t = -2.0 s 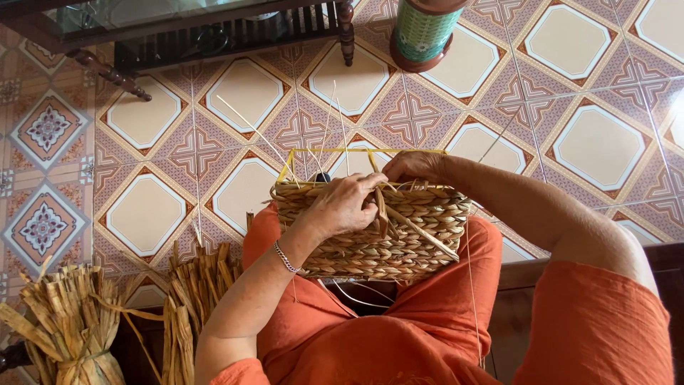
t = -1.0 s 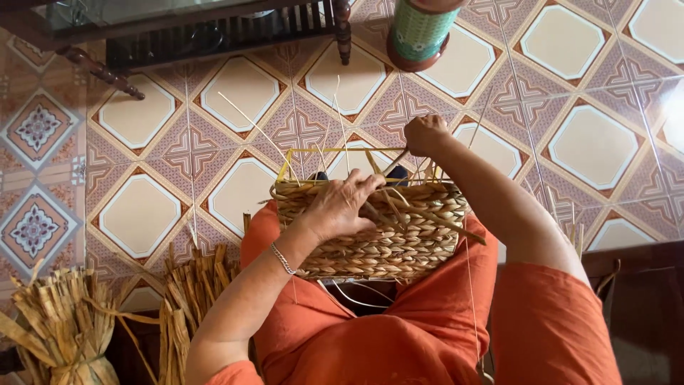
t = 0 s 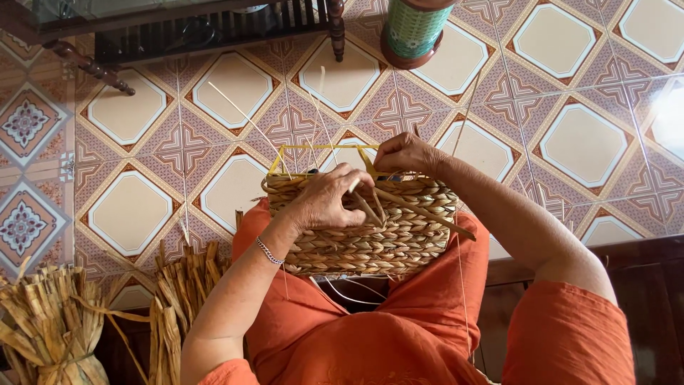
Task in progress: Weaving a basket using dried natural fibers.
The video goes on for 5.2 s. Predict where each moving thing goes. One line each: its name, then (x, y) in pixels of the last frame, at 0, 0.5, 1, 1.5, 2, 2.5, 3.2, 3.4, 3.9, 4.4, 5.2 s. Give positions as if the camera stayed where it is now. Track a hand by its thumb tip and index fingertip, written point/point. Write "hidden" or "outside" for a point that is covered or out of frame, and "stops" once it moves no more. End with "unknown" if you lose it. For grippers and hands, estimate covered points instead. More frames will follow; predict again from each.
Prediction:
dried fiber weaving strands: (406, 205) (404, 205) (407, 204) (407, 202) (406, 206) (407, 209) (408, 204) (409, 201) (411, 188) (417, 178) (389, 195)
left hand: (359, 211)/(368, 185) (358, 192)/(361, 189) (361, 207)/(362, 182) (361, 171)/(362, 174) (361, 187)/(358, 183) (364, 188)/(361, 181) (365, 190)/(373, 170) (364, 185)/(369, 166) (365, 175)/(370, 168) (360, 158)/(365, 150) (399, 166)/(389, 168)
right hand: (380, 167)/(377, 169) (382, 162)/(378, 161) (378, 157)/(392, 159) (378, 159)/(382, 152) (378, 168)/(370, 160) (376, 172)/(373, 179) (419, 130)/(424, 126) (423, 128)/(425, 123) (389, 143)/(381, 137) (400, 160)/(403, 158) (407, 206)/(416, 194)

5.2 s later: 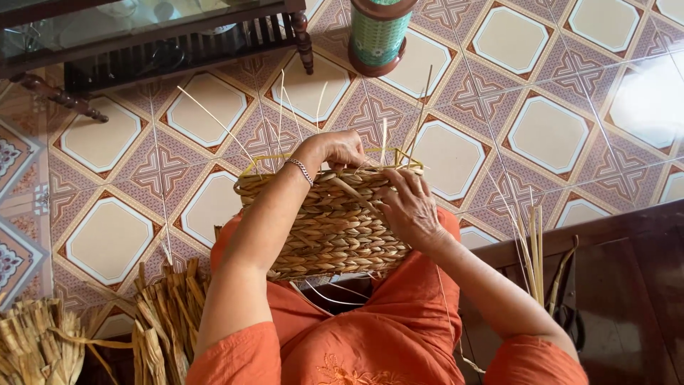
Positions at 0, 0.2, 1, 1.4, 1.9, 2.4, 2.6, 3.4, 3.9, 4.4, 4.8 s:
dried fiber weaving strands: (358, 196) (359, 193) (362, 198) (372, 190) (370, 190) (355, 183) (340, 178) (360, 182) (369, 180) (376, 170) (386, 175)
left hand: (366, 167)/(357, 170) (367, 168)/(358, 172) (362, 183)/(367, 174) (366, 163)/(358, 178) (334, 157)/(340, 155) (303, 145)/(311, 149) (310, 156)/(316, 155) (332, 162)/(333, 164) (356, 157)/(352, 163) (361, 184)/(351, 168) (349, 165)/(351, 155)
right hand: (375, 203)/(382, 191) (382, 181)/(378, 160) (386, 200)/(380, 186) (384, 191)/(380, 181) (385, 174)/(385, 173) (405, 170)/(406, 160) (396, 173)/(393, 171) (378, 193)/(378, 188) (379, 199)/(381, 189) (391, 156)/(400, 164) (396, 160)/(392, 171)

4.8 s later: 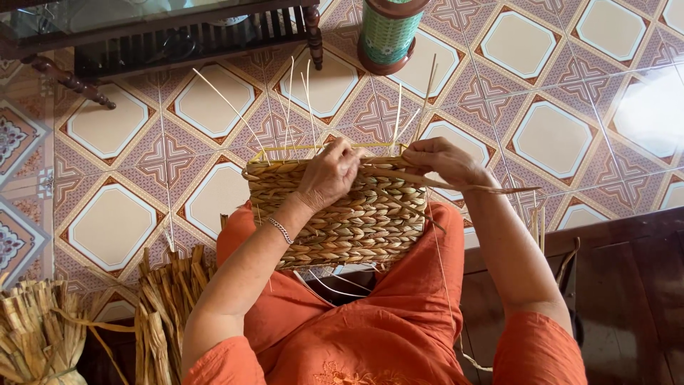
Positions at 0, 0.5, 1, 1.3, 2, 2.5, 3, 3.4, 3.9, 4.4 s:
left hand: (359, 160)/(361, 150) (358, 165)/(359, 160) (363, 145)/(366, 122) (374, 151)/(370, 156) (385, 163)/(374, 167) (368, 157)/(368, 157) (368, 152)/(375, 151) (384, 178)/(388, 167) (378, 165)/(378, 162) (378, 155)/(375, 153)
right hand: (406, 156)/(401, 167) (383, 159)/(392, 158) (389, 170)/(401, 172) (382, 206)/(386, 196) (405, 157)/(408, 160) (391, 165)/(401, 163) (399, 191)/(409, 184) (403, 156)/(406, 151) (394, 163)/(411, 163) (399, 178)/(412, 185)

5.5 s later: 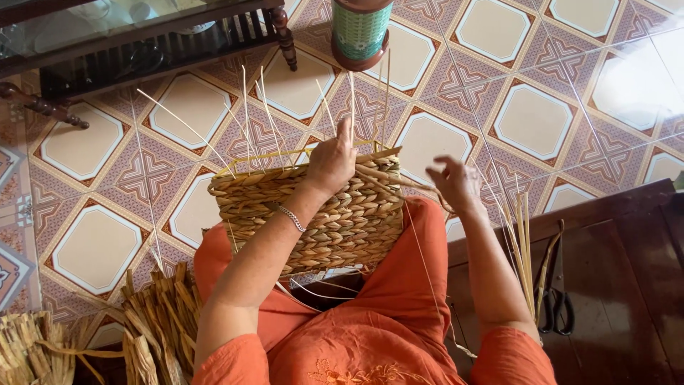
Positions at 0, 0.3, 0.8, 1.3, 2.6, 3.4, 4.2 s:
dried fiber weaving strands: (385, 176) (380, 175) (381, 158) (390, 154) (385, 164) (404, 177) (391, 175)
left hand: (354, 149)/(351, 128) (357, 150)/(349, 112) (360, 161)/(371, 159) (375, 159)/(373, 155) (372, 164)/(383, 153) (382, 168)/(387, 158) (381, 159)/(378, 160)
right hand: (424, 178)/(432, 172) (401, 174)/(396, 172) (397, 153)/(399, 150) (401, 156)/(405, 157) (391, 151)/(392, 152) (394, 161)/(394, 164) (403, 172)/(409, 175)

